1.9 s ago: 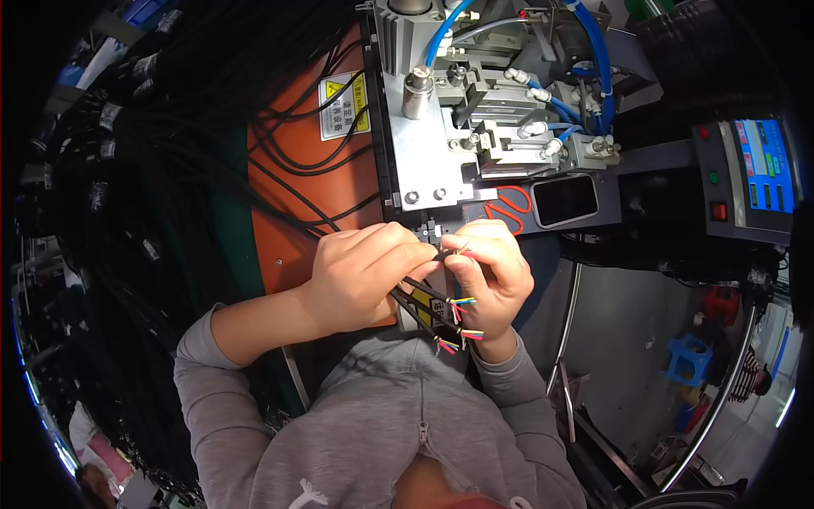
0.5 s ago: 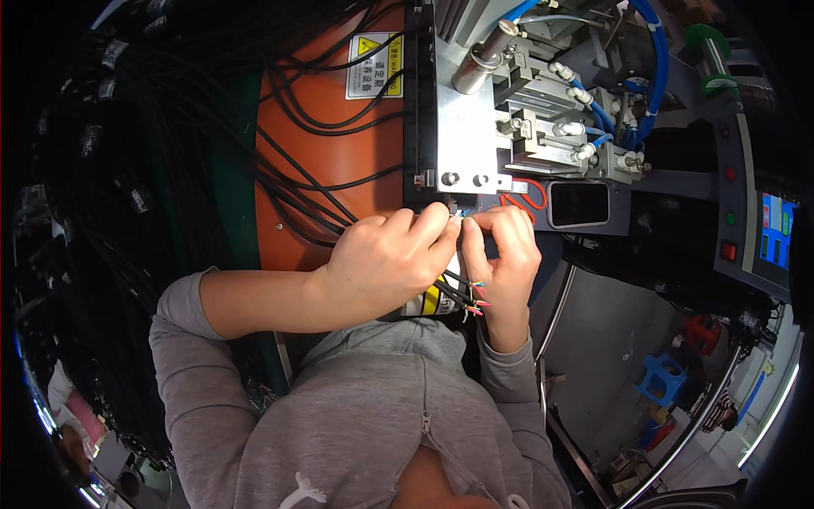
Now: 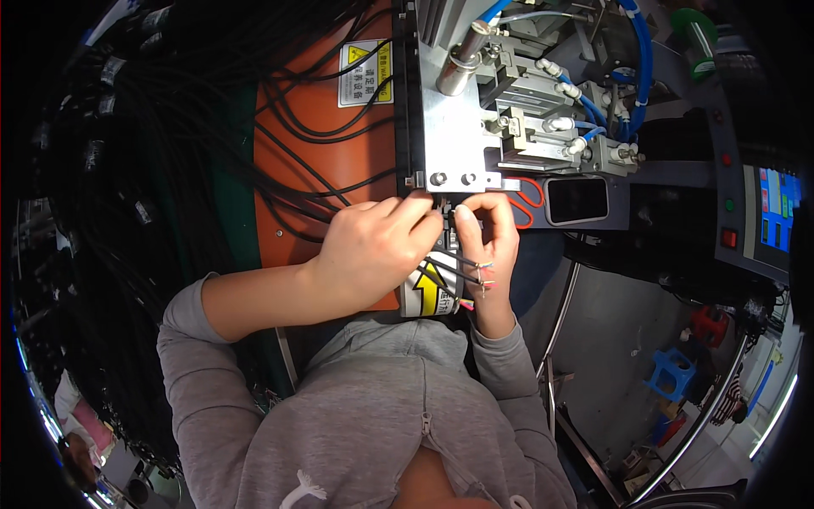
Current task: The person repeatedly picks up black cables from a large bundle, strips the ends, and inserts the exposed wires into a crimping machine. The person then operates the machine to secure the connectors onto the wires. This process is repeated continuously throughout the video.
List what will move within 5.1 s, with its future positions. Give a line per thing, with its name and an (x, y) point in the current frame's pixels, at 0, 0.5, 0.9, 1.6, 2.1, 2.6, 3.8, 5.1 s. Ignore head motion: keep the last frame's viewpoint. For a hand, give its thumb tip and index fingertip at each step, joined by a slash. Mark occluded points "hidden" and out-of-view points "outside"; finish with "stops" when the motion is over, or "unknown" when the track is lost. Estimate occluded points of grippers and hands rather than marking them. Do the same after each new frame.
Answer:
bunch of black cables with stripped ends: (312, 209) (313, 209) (305, 209) (311, 219) (315, 228) (316, 219) (314, 195) (331, 211)
left hand: (417, 231)/(432, 213) (445, 265)/(468, 224) (436, 247)/(442, 229) (427, 251)/(437, 238) (422, 245)/(449, 219) (424, 233)/(442, 215) (438, 252)/(440, 231) (423, 240)/(447, 219)
right hand: (459, 209)/(463, 209) (485, 246)/(502, 230) (461, 233)/(481, 225) (463, 236)/(471, 241) (462, 220)/(468, 221) (465, 211)/(464, 221) (454, 235)/(471, 225) (464, 217)/(469, 222)

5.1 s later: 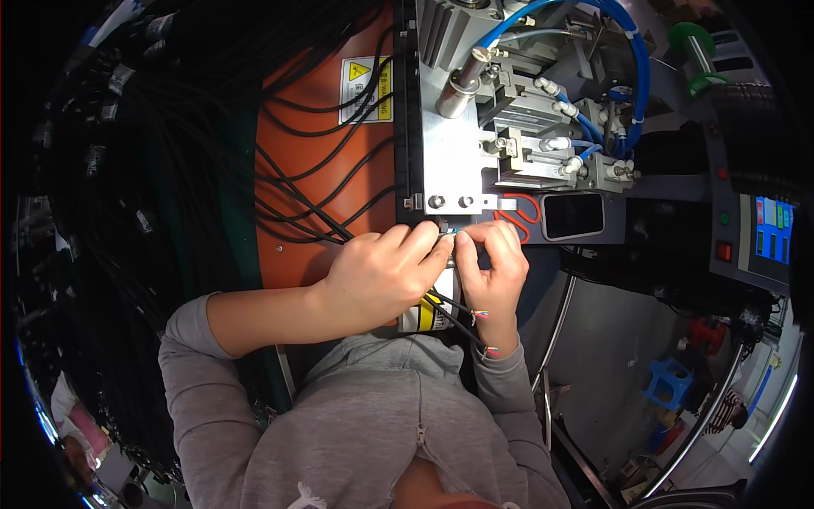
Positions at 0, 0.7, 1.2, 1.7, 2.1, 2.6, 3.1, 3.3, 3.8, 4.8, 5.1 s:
bunch of black cables with stripped ends: (331, 227) (315, 217) (319, 218) (317, 226) (323, 231) (323, 242) (322, 231) (306, 234) (294, 243) (295, 260) (298, 264)
left hand: (421, 257)/(445, 236) (391, 255)/(407, 227) (441, 268)/(438, 255) (423, 268)/(434, 256) (422, 272)/(450, 249) (419, 263)/(445, 238) (419, 257)/(441, 236) (404, 255)/(419, 239) (432, 286)/(443, 268) (430, 264)/(451, 249) (434, 274)/(457, 258)
right hand: (462, 234)/(466, 239) (459, 300)/(469, 285) (456, 273)/(482, 262) (455, 253)/(473, 254) (468, 251)/(474, 250) (462, 239)/(467, 241) (460, 230)/(461, 240) (453, 225)/(457, 227) (447, 278)/(456, 258) (470, 258)/(478, 258) (467, 260)/(474, 261)

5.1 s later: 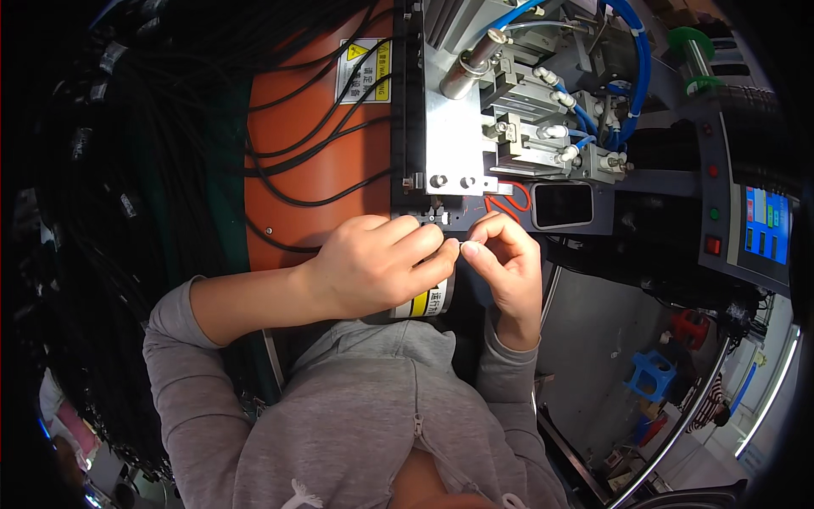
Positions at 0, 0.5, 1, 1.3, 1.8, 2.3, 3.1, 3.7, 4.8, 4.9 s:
bunch of black cables with stripped ends: (286, 248) (290, 260) (284, 251) (301, 248) (290, 225) hidden hidden hidden hidden hidden
black cable bundle with metal connectors: (254, 32) (254, 32) (254, 32) (254, 32) outside outside outside hidden outside outside
left hand: (429, 259)/(453, 242) (416, 247)/(440, 223) (421, 238)/(426, 227) (395, 240)/(397, 228) (362, 12)/outside outside outside unknown
right hand: (462, 245)/(469, 247) (459, 227)/(462, 229) (456, 211)/(459, 211) (495, 205)/(494, 208) (540, 212)/(572, 197) (537, 273)/(541, 266) (532, 265)/(531, 257) (524, 255)/(521, 249) (518, 279)/(522, 269) (533, 271)/(529, 261)

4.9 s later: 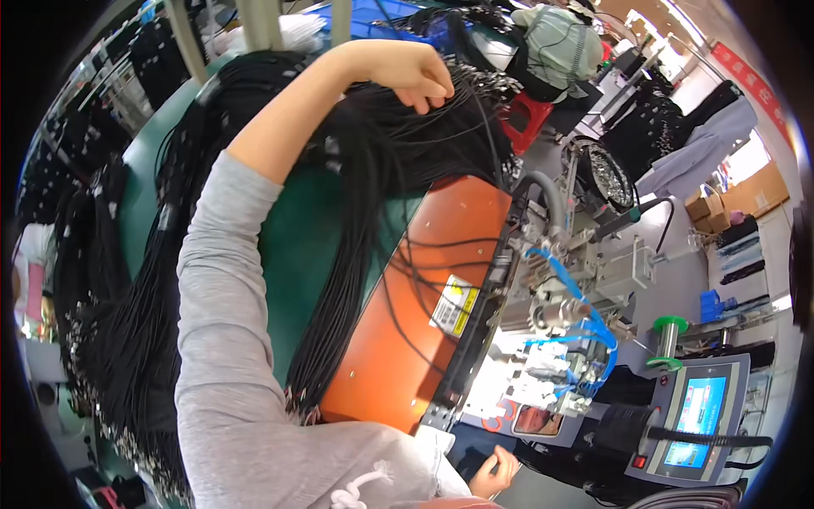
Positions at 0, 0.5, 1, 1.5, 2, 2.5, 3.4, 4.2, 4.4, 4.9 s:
bunch of black cables with stripped ends: (346, 280) (335, 302) (327, 335) (350, 346) (382, 351) (394, 362) (389, 355) (383, 355) (380, 357) (376, 359)
thin bunch of black cables: hidden hidden hidden (302, 301) (289, 282) stops
left hand: (442, 90)/(442, 94) (385, 216)/(351, 180) (359, 238)/(359, 249) (326, 252)/(322, 260) (395, 425)/(423, 420) (433, 443)/(456, 442) (437, 433)/(448, 423) (437, 429)/(439, 422) (437, 427)/(437, 419) (432, 429)/(450, 425)
right hand: (497, 457)/(497, 449) (395, 435)/(391, 434) (331, 286)/(327, 283) (348, 288)/(348, 285) (429, 445)/(392, 433) (439, 445)/(447, 434) (445, 432)/(472, 431) (455, 428)/(469, 431) (456, 424)/(469, 430) (460, 434)/(466, 432)

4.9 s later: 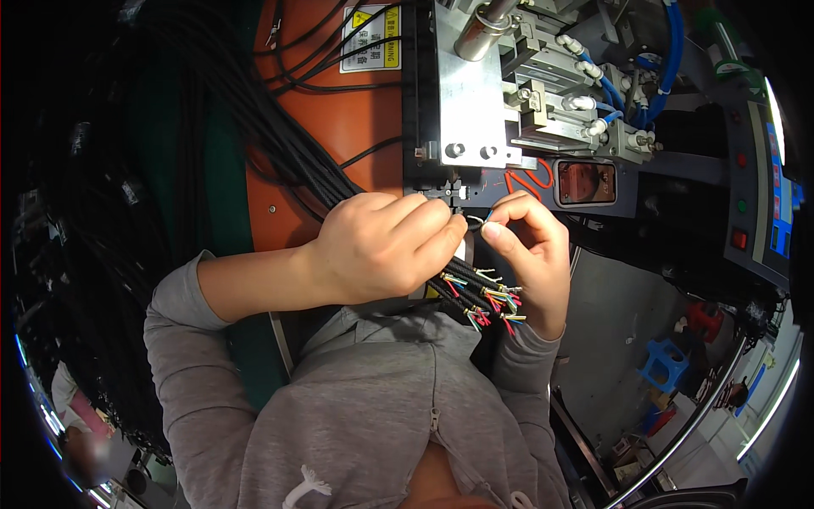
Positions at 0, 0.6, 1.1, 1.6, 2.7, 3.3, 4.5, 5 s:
bunch of black cables with stripped ends: (318, 176) (316, 177) (311, 168) (306, 165) (304, 158) (312, 173) (309, 143) (303, 152)
left hand: (434, 237)/(457, 218) (433, 215)/(459, 197) (431, 210)/(456, 193) (418, 209)/(423, 198) (431, 224)/(441, 208) (428, 213)/(458, 195) (441, 227)/(474, 196) (447, 228)/(447, 211)
right hand: (483, 229)/(491, 224) (474, 193)/(480, 201) (472, 194)/(476, 200) (471, 195)/(477, 188) (464, 202)/(484, 201) (473, 196)/(476, 198) (501, 226)/(514, 217) (462, 213)/(478, 199)

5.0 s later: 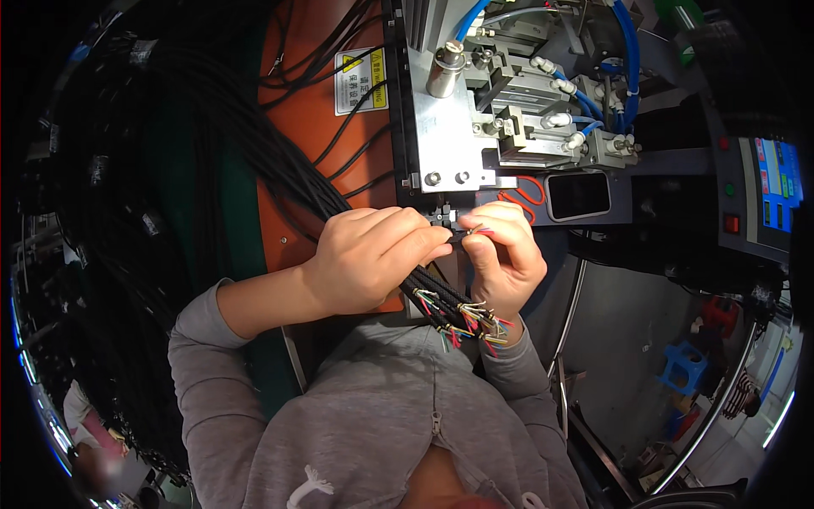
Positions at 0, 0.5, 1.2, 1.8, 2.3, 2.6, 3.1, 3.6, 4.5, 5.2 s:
bunch of black cables with stripped ends: (308, 188) (313, 197) (315, 205) (312, 197) (307, 185) (307, 189) (308, 195) (322, 202) (309, 203) (312, 191)
left hand: (438, 249)/(436, 234) (422, 250)/(446, 229) (425, 239)/(439, 219) (412, 236)/(418, 225) (438, 251)/(456, 220) (427, 268)/(439, 224) (427, 250)/(429, 238) (429, 252)/(454, 227) (404, 239)/(412, 219) (441, 248)/(443, 229)
right hand: (451, 234)/(464, 220) (468, 242)/(475, 238) (462, 213)/(467, 220) (467, 214)/(473, 213) (491, 243)/(499, 232) (438, 248)/(455, 234) (445, 229)/(464, 233) (472, 221)/(477, 219) (471, 215)/(475, 211) (458, 230)/(464, 222)

